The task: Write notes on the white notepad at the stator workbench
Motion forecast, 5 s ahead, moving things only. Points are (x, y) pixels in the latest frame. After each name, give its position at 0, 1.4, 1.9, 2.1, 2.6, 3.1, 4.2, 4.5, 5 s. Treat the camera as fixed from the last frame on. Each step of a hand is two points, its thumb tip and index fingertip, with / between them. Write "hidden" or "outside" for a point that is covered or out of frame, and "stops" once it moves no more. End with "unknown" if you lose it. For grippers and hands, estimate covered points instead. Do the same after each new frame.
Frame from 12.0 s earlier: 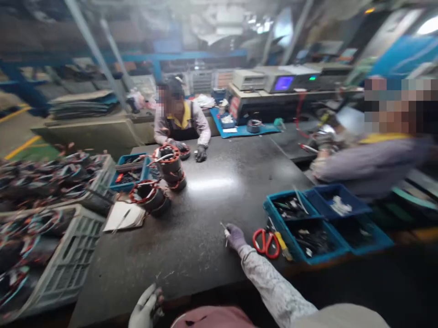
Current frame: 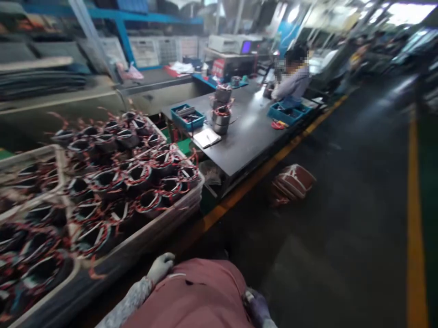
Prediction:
white notepad: (206, 138) (203, 141) (207, 145) (219, 148) (234, 154) (236, 158) stops
ballpoint pen: (207, 138) (207, 138) (214, 145) (229, 150) (237, 143) (230, 148) (243, 151) (242, 154) (241, 155)
left hand: (171, 263)/(175, 259) (198, 156)/(195, 156) (195, 141)/(192, 142) (197, 140)/(193, 141) (220, 163)/(214, 158) (237, 170)/(232, 166) (237, 165)/(234, 163) (237, 165)/(234, 163) (234, 163)/(232, 162)
right hand: (244, 289)/(245, 295) (209, 145)/(211, 149) unknown

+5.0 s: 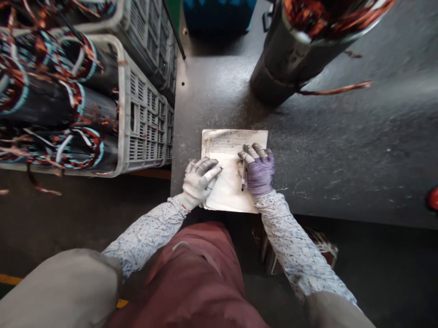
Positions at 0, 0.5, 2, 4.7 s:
left hand: (216, 175)/(220, 168) (209, 157)/(211, 142) (214, 161)/(212, 141) (217, 158)/(218, 138)

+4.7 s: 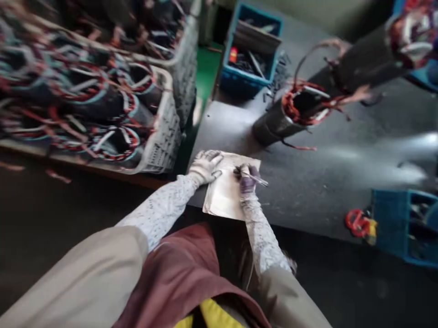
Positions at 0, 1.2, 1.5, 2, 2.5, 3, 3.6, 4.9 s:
ballpoint pen: hidden (252, 187) (251, 187) (255, 188) (254, 187) (253, 187) (253, 187) (260, 174)

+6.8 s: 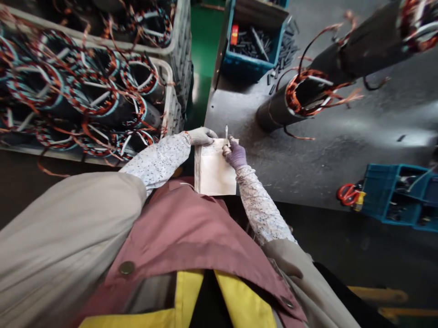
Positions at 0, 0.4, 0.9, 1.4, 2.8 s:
white notepad: (216, 168) (215, 168) (216, 168) (215, 169) (206, 151)
ballpoint pen: (227, 138) (225, 139) (221, 139) (221, 139) (187, 153)
left hand: (209, 144)/(217, 144) (210, 145)/(217, 144) (210, 145)/(217, 144) (210, 145)/(216, 144) (185, 158)/(185, 156)
right hand: (225, 148)/(229, 137) (223, 147)/(227, 137) (221, 146)/(222, 138) (218, 150)/(222, 140) (239, 86)/(242, 76)

